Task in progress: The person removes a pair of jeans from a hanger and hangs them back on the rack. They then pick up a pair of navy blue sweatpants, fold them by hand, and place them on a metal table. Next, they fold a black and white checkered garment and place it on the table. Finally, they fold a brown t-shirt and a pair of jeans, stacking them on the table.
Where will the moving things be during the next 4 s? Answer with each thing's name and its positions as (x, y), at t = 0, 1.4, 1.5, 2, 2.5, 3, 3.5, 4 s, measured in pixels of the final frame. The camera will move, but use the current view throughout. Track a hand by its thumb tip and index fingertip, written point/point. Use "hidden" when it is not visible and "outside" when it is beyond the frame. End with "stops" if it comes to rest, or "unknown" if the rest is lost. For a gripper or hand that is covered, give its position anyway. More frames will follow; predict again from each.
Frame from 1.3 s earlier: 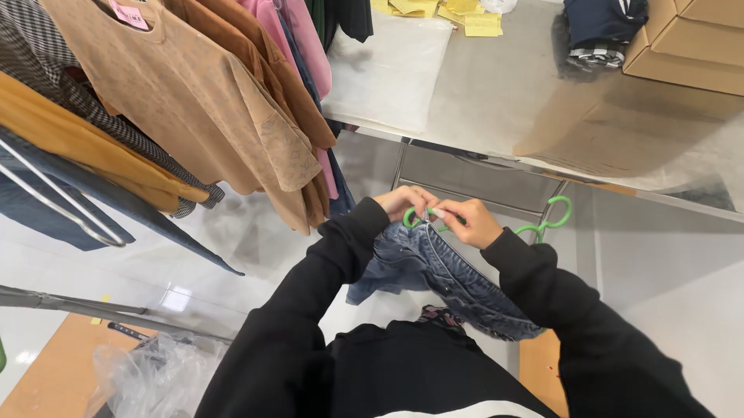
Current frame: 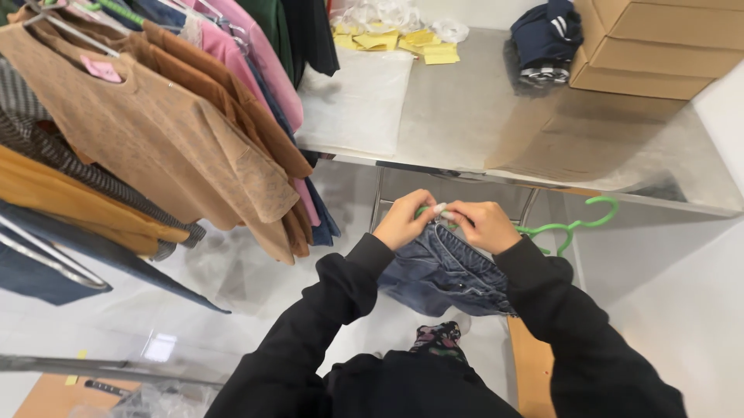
blue denim jeans: (448, 276) (428, 269) (409, 272) (269, 223) (123, 157) (269, 184) stops
green plastic hanger: (537, 235) (374, 186) (344, 186) (157, 106) (43, 34) (10, 42) (233, 114) (233, 114)
left hand: (441, 207)/(435, 209) (277, 221)/(263, 222) (276, 215)/(264, 215) (195, 162)/(178, 156) (137, 140)/(133, 131) (152, 161)/(161, 156) (268, 137)/(277, 135) (467, 107)/(472, 110)
right hand: (448, 212)/(443, 212) (440, 203)/(443, 209) (409, 203)/(413, 211) (237, 139)/(232, 148) (130, 86)/(122, 90) (129, 93)/(112, 62) (329, 113)/(323, 105) (580, 125)/(575, 122)

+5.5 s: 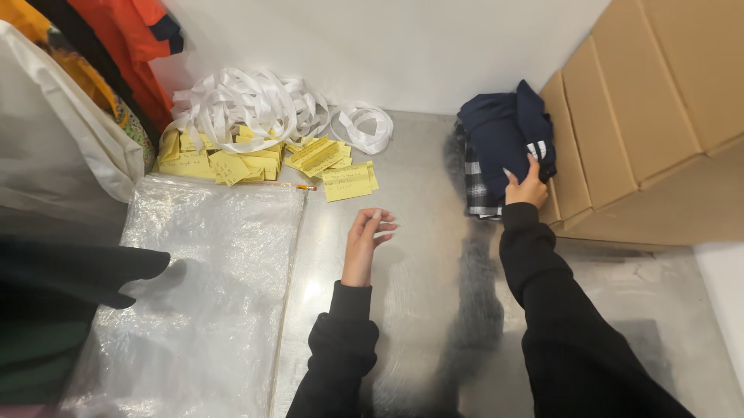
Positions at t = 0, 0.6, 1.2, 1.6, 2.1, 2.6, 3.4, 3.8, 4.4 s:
navy sweatpants with white stripes: (508, 137) (490, 330) outside outside outside outside outside outside outside
left hand: (378, 213)/(388, 214) (472, 310)/(412, 276) outside outside outside outside outside outside outside
right hand: (511, 173)/(532, 155) (568, 313)/(556, 316) outside outside outside outside outside outside outside

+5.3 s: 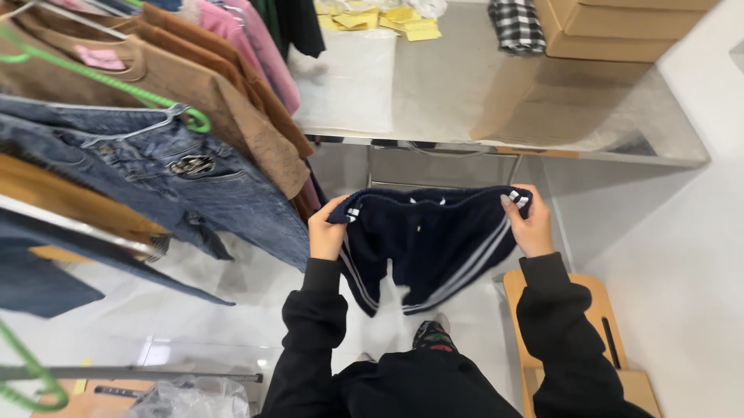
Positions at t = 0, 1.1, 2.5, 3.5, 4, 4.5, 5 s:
navy sweatpants with white stripes: (428, 238) (237, 316) (424, 200) (539, 188) (517, 214) (516, 216) (537, 194)
silver wire hanger: (70, 223) (70, 223) (344, 105) (552, 85) (609, 124) (594, 157) (589, 160)
left hand: (351, 212)/(353, 196) (164, 290)/(170, 302) (355, 161)/(362, 152) (549, 139)/(537, 143) (534, 182)/(531, 172) (532, 187)/(534, 173) (494, 144)/(493, 133)
right hand: (504, 196)/(509, 190) (140, 251)/(126, 223) (462, 161)/(455, 162) (581, 151)/(580, 145) (632, 134)/(625, 161) (599, 153)/(596, 179) (602, 164)/(605, 187)

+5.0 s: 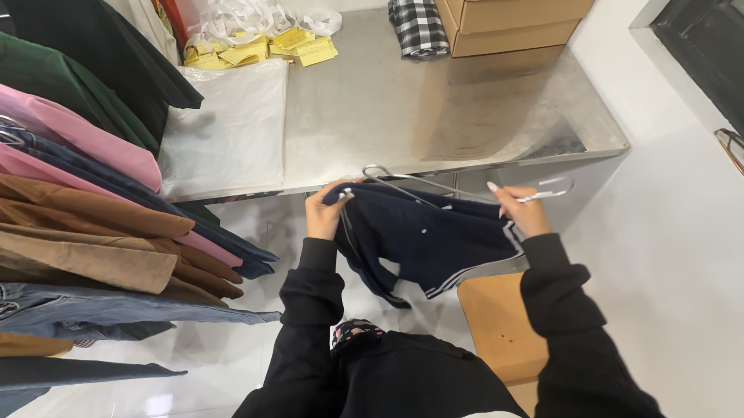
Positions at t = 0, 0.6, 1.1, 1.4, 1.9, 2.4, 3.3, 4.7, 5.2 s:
navy sweatpants with white stripes: (418, 242) (426, 242) (425, 251) (365, 268) (207, 321) (34, 325) (114, 341) stops
silver wire hanger: (465, 195) (461, 204) (417, 226) (324, 252) (21, 348) outside outside hidden hidden
left hand: (363, 193)/(358, 182) (369, 211)/(365, 196) (374, 238)/(353, 235) (271, 278)/(253, 282) outside outside outside/(22, 339) (299, 53)/(309, 65) (310, 45)/(319, 55)
right hand: (493, 188)/(500, 212) (470, 189)/(486, 207) (427, 214)/(427, 197) (410, 233)/(410, 225) (167, 297)/(186, 291) outside outside (427, 72)/(424, 72) (428, 48)/(428, 64)

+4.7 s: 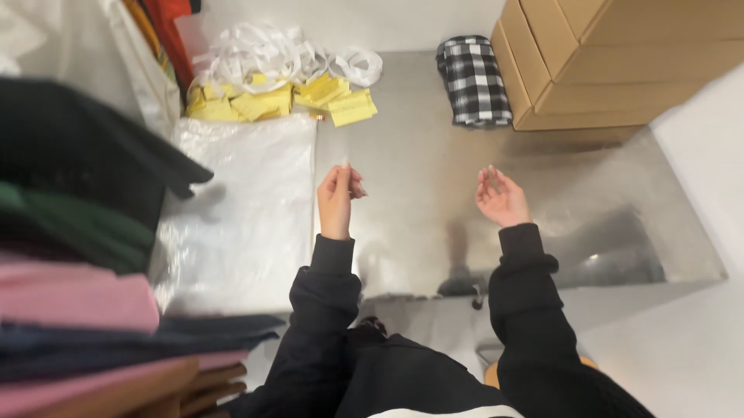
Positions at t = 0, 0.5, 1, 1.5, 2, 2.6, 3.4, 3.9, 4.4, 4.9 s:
black and white checkered garment: (473, 81) (473, 81) (476, 87) (430, 127) (420, 214) (460, 307) (443, 385) (448, 374) (445, 393) (416, 398)
left hand: (346, 166)/(359, 181) (353, 130)/(363, 143) (345, 134)/(356, 146) (380, 140)/(383, 160) (422, 214)/(406, 213) (450, 315)/(405, 284) (406, 364)/(407, 338) (415, 345)/(405, 331) (419, 344)/(389, 328) (389, 347)/(388, 332)
right hand: (497, 172)/(491, 168) (484, 114)/(479, 130) (482, 108)/(490, 115) (449, 171)/(435, 160) (439, 240)/(431, 225) (471, 311)/(467, 281) (465, 355)/(457, 329) outside/(416, 398) (455, 387)/(460, 362) outside/(413, 397)

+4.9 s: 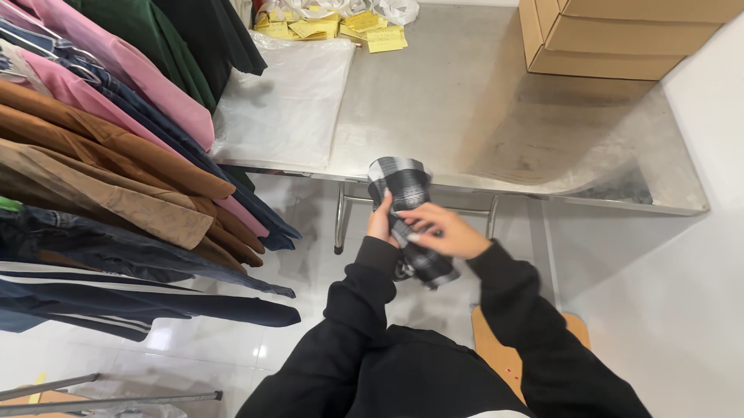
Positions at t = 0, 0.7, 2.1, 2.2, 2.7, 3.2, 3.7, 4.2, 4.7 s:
black and white checkered garment: (409, 218) (411, 226) (407, 243) (405, 237) (341, 236) (229, 328) outside (19, 378) (127, 381)
green plastic hanger: hidden hidden hidden hidden outside outside outside outside (18, 249)
left hand: (394, 187)/(395, 192) (400, 189)/(406, 193) (396, 188)/(389, 179) (388, 189)/(360, 176) (319, 207)/(314, 190) (111, 294)/(124, 292) outside outside outside/(39, 296)
right hand: (415, 234)/(407, 211) (411, 224)/(407, 212) (407, 221)/(407, 209) (402, 211)/(398, 198) (357, 222)/(353, 195) (282, 281)/(278, 248) outside outside (184, 279)/(197, 290)

